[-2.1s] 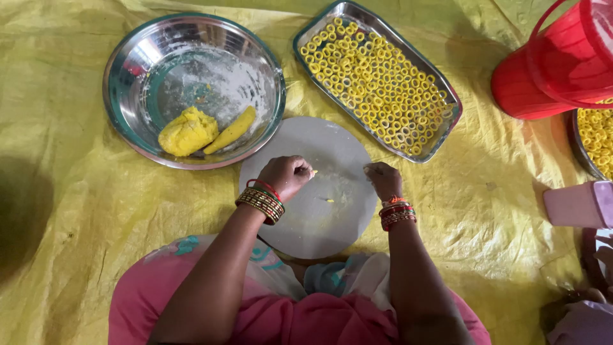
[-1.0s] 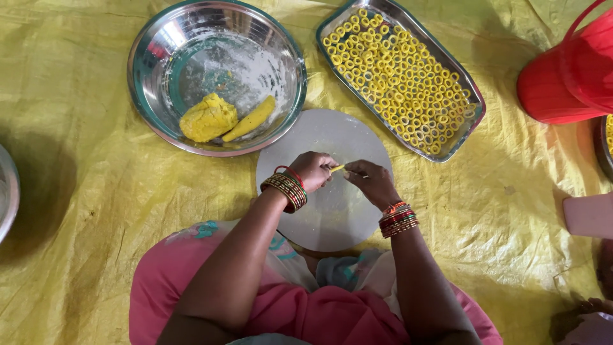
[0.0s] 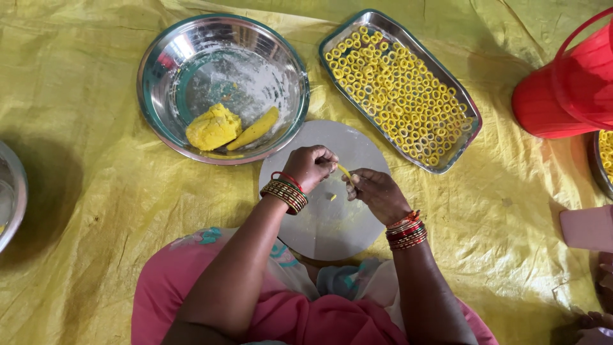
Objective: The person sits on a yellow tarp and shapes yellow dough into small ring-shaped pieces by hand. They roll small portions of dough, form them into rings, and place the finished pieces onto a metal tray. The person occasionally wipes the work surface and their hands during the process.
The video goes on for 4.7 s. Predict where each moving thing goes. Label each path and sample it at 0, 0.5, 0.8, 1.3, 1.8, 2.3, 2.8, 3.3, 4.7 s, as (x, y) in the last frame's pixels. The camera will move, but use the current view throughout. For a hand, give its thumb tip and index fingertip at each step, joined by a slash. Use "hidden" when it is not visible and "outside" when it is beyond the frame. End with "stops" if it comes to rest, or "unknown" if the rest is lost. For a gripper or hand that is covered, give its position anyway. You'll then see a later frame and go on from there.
left hand: (334, 166)/(334, 163) (341, 170)/(343, 174) (338, 171)/(341, 173) (339, 172)/(339, 158) (344, 173)/(345, 161) (343, 170)/(345, 160) (345, 169)/(346, 161) (344, 168)/(349, 162) (343, 171)/(344, 170)
right hand: (354, 177)/(345, 180) (357, 171)/(350, 168) (347, 179)/(349, 172) (362, 171)/(357, 171) (366, 169)/(354, 171) (364, 172)/(356, 169) (358, 175)/(355, 171) (361, 170)/(353, 175) (347, 178)/(352, 161)

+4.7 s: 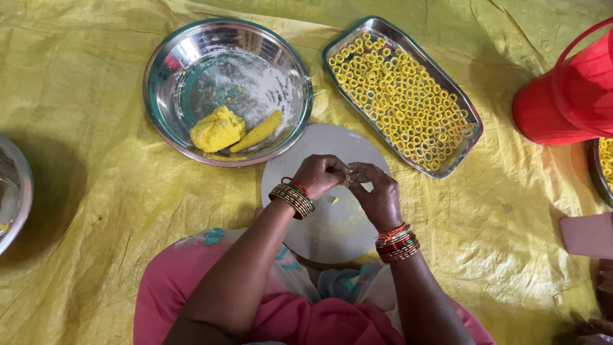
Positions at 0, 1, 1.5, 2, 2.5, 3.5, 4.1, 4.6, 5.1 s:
left hand: (344, 177)/(344, 176) (344, 170)/(344, 163) (342, 169)/(342, 164) (339, 167)/(341, 159) (342, 169)/(344, 161) (350, 172)/(349, 167) (352, 175)/(357, 168) stops
right hand: (348, 184)/(352, 167) (351, 179)/(353, 172) (348, 180)/(352, 173) (360, 173)/(354, 160) (353, 177)/(354, 172) (366, 175)/(358, 174) (370, 171)/(357, 174) (369, 170)/(358, 174) (365, 173)/(358, 174)

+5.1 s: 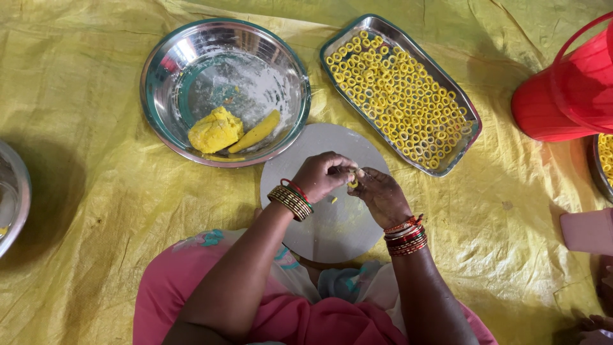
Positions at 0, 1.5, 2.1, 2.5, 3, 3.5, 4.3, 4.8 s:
thin yellow dough strip: (353, 182) (288, 145) (280, 128) (304, 146) (348, 192) stops
left hand: (351, 178)/(353, 167) (281, 141)/(281, 134) (280, 129)/(271, 108) (302, 143)/(297, 129) (348, 189)/(351, 175) (343, 191)/(345, 183) stops
right hand: (363, 172)/(356, 173) (357, 187)/(352, 188) (287, 132)/(291, 130) (326, 156)/(329, 158) (369, 193)/(358, 189) (352, 197)/(348, 193) (357, 193)/(348, 194) (360, 188)/(349, 193)

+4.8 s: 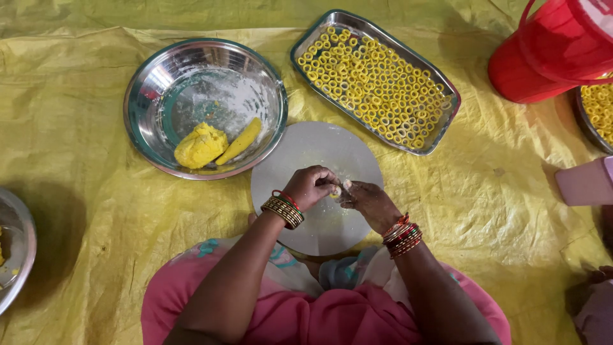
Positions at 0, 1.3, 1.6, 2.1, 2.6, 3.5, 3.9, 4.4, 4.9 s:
right hand: (349, 184)/(340, 190) (351, 186)/(344, 189) (349, 188)/(343, 189) (350, 187)/(343, 188) (351, 186)/(343, 190) (351, 186)/(345, 190) (345, 194)/(343, 190) stops

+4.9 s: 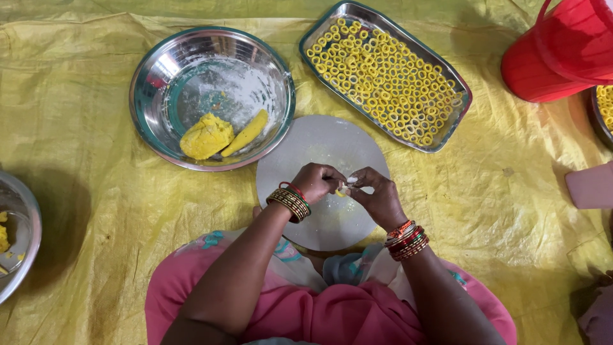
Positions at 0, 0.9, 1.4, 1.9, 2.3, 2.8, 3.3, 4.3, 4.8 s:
thin yellow dough strip: (341, 192) (341, 189) (342, 192) (341, 192) (341, 190) (340, 191) (339, 192) (336, 195) (331, 201)
left hand: (340, 185)/(343, 182) (336, 184)/(342, 169) (340, 188)/(341, 177) (340, 185)/(340, 178) (341, 186)/(341, 179) (338, 187)/(340, 179) (340, 185)/(340, 182) (333, 186)/(334, 183) (322, 192)/(323, 188)
right hand: (346, 191)/(353, 181) (345, 190)/(347, 184) (346, 192)/(347, 188) (346, 191)/(346, 188) (343, 193)/(347, 184) (342, 191)/(347, 188) (351, 188)/(345, 189) (349, 191)/(342, 191) (351, 201)/(347, 200)

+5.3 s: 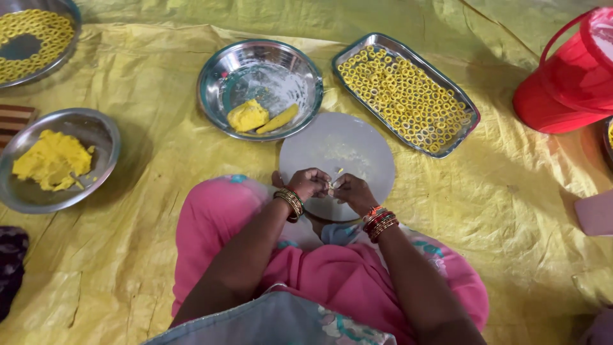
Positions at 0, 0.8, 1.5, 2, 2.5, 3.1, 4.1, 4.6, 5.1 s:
thin yellow dough strip: (330, 192) hidden hidden hidden hidden (352, 198) hidden hidden hidden
tiny yellow dough scrap: (340, 171) (340, 171) (340, 171) (328, 153) hidden hidden hidden hidden hidden
left hand: (326, 184)/(329, 179) (331, 186)/(336, 170) (336, 193)/(331, 192) (332, 190)/(331, 184) (331, 186)/(330, 181) (333, 184)/(330, 179) (333, 176)/(328, 170) (331, 174)/(327, 166) (327, 171)/(322, 166)
right hand: (332, 191)/(337, 187) (333, 197)/(332, 189) (366, 203)/(365, 199) (354, 198)/(355, 196) (355, 207)/(359, 206) (354, 201)/(355, 194) (339, 223)/(344, 198) (333, 204)/(333, 188) (321, 197)/(326, 184)

